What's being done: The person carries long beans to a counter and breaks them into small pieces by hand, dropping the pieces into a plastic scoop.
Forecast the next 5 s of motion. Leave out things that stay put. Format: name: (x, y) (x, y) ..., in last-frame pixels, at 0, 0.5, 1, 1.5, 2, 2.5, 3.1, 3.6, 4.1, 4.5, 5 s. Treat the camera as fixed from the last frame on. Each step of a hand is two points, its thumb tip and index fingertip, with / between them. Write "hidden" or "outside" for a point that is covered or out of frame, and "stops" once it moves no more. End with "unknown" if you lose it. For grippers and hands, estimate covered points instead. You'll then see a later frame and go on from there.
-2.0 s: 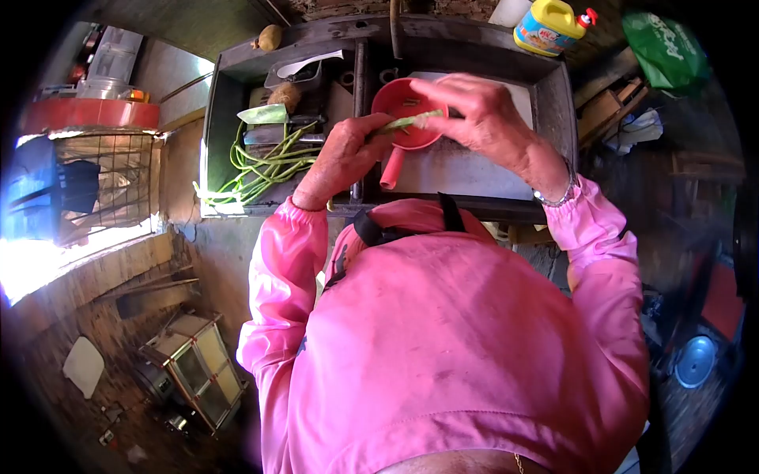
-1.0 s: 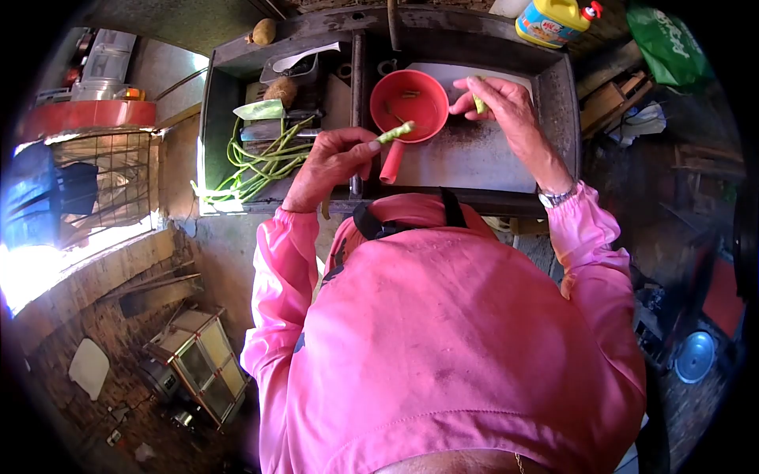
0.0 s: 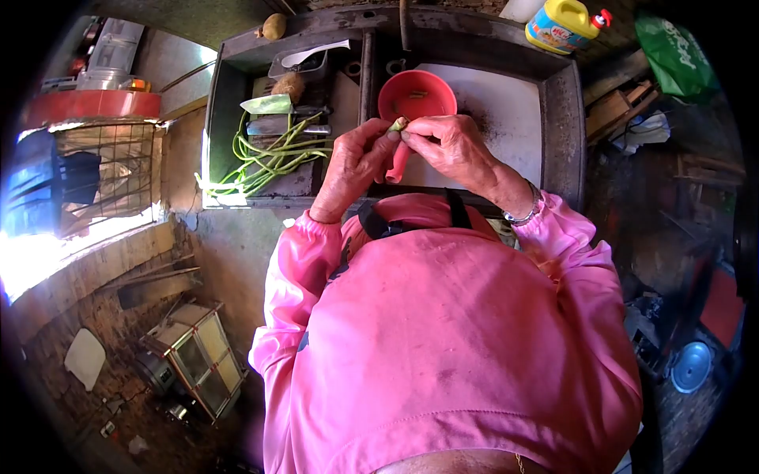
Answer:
green long bean: (395, 128) (405, 135) (404, 134) (383, 125) (411, 123) (450, 164) (450, 164) (447, 171) (479, 172) (437, 122) (416, 140)
left hand: (395, 136)/(399, 134) (407, 141)/(411, 142) (402, 137)/(412, 144) (387, 70)/(408, 76) (421, 89)/(432, 91) (399, 94)/(408, 98) (408, 119)/(411, 132) (400, 126)/(404, 136) (430, 123)/(430, 118) (434, 128)/(455, 110) (397, 142)/(403, 128)
right hand: (407, 136)/(413, 140) (411, 156)/(411, 168) (416, 155)/(413, 169) (463, 184)/(475, 187) (472, 172)/(471, 169) (476, 163)/(477, 163) (479, 164)/(481, 163) (457, 163)/(456, 163) (482, 161)/(487, 170) (446, 136)/(449, 147) (415, 158)/(426, 156)

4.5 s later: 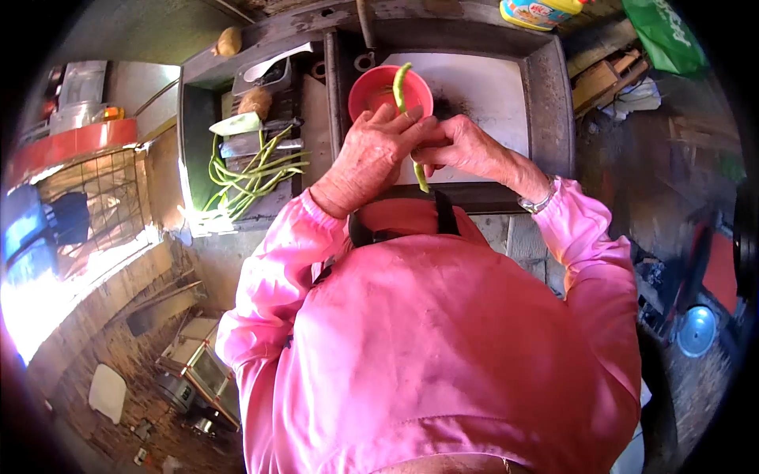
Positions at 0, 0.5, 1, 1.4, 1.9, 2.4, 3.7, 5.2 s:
green long bean: (410, 128) (389, 152) (382, 161) (378, 145) (369, 145) (326, 163) (367, 159) (353, 162)
left hand: (403, 148)/(424, 127) (365, 173)/(369, 158) (354, 179)/(352, 172) (358, 172)/(356, 164) (358, 173)/(355, 157) (324, 182)/(329, 176) (358, 177)/(357, 171) (339, 171)/(340, 162)
right hand: (417, 156)/(423, 165) (385, 190)/(398, 182) (383, 191)/(388, 201) (386, 149)/(378, 176) (380, 152)/(380, 166) (428, 93)/(419, 109) (370, 181)/(366, 169) (360, 180)/(369, 183)

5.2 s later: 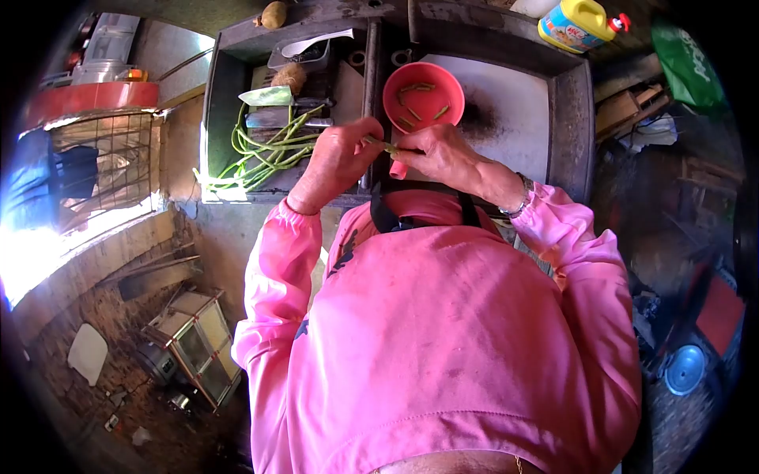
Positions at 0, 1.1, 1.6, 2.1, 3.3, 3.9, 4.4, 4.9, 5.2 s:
green long bean: (384, 146) (407, 117) (447, 102) (440, 108) hidden hidden hidden hidden hidden
left hand: (378, 145)/(380, 136) (364, 95)/(374, 100) (419, 97)/(418, 80) (432, 102)/(433, 103) (307, 146)/(308, 145) (261, 149)/(264, 139) (273, 149)/(278, 140) (241, 142)/(242, 129) (250, 148)/(249, 129)
right hand: (397, 158)/(404, 162) (417, 115)/(414, 136) (454, 106)/(442, 116) (442, 113)/(436, 121) (429, 143)/(424, 141) (422, 149)/(421, 142) (426, 154)/(426, 145) (390, 134)/(382, 141) (373, 133)/(362, 152)

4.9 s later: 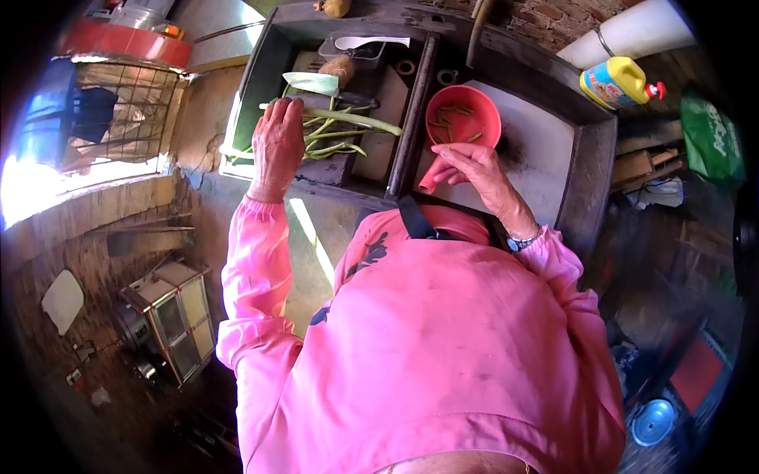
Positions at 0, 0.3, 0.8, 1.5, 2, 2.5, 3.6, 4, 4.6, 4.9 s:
green long bean: (326, 115) (340, 125) (352, 126) (358, 133) (364, 130) (373, 131) (353, 147) (366, 137) (386, 130) (366, 133)
left hand: (296, 118)/(302, 105) (309, 126)/(315, 106) (338, 130)/(346, 104) (365, 143)/(371, 132) (367, 139)/(372, 129) (365, 134)/(366, 129) (345, 151)/(346, 144) (354, 140)/(357, 131) (376, 140)/(373, 137) (361, 137)/(357, 137)
right hand: (448, 149)/(435, 153) (447, 145)/(424, 160) (424, 180)/(412, 190) (584, 137)/(518, 134) (455, 114)/(458, 117) (430, 157)/(421, 178) (486, 103)/(478, 110) (448, 121)/(449, 122) (438, 118)/(426, 134) (476, 99)/(472, 107)

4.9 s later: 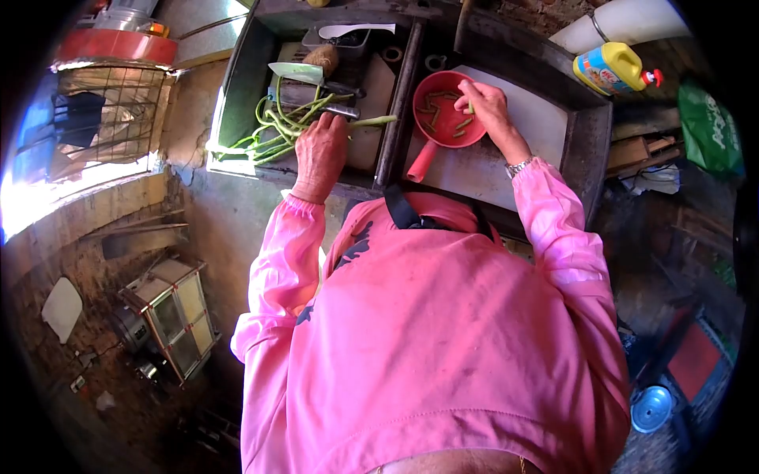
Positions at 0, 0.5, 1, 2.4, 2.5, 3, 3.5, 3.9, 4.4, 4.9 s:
green long bean: (349, 124) (366, 130) (364, 101) (386, 117) (385, 116) (389, 108) (394, 79) (401, 79) (402, 103) (429, 133)
left hand: (343, 129)/(340, 129) (364, 134)/(365, 129) (350, 113)/(346, 113) (392, 130)/(389, 110) (392, 129)/(387, 110) (387, 118)/(383, 108) (393, 91)/(394, 78) (401, 87)/(406, 78) (416, 115)/(426, 107) (432, 144)/(445, 127)
right hand: (463, 85)/(459, 93) (390, 148)/(397, 159) (432, 90)/(418, 99) (466, 135)/(447, 157) (457, 150)/(442, 167) (494, 123)/(470, 142) (498, 122)/(489, 119) (505, 144)/(489, 151) (518, 161)/(497, 165) (533, 174)/(524, 162)

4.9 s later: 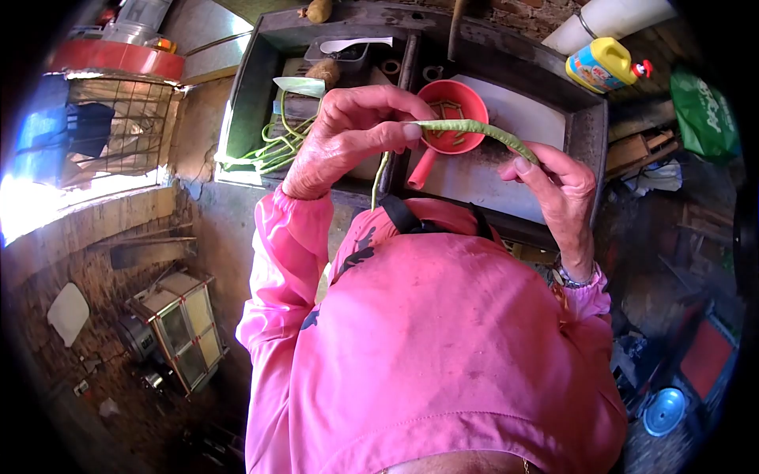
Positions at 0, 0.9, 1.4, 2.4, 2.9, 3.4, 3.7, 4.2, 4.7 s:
green long bean: (415, 126) (421, 130) (402, 123) (401, 123) (407, 125) (391, 139) (390, 129) (398, 135) (372, 181)
left hand: (415, 132)/(427, 118) (411, 121)/(416, 127) (398, 101)/(411, 113) (393, 122)/(398, 120) (404, 127)/(406, 126) (413, 131)/(409, 128) (394, 132)/(403, 130) (401, 135)/(415, 135) (384, 128)/(402, 124)
right hand: (518, 160)/(509, 150) (518, 161)/(509, 146) (511, 157)/(499, 147) (548, 84)/(524, 75) (445, 149)/(444, 158) (435, 82)/(442, 90) (447, 94)/(457, 97) (433, 113)/(422, 113) (440, 117)/(438, 103)

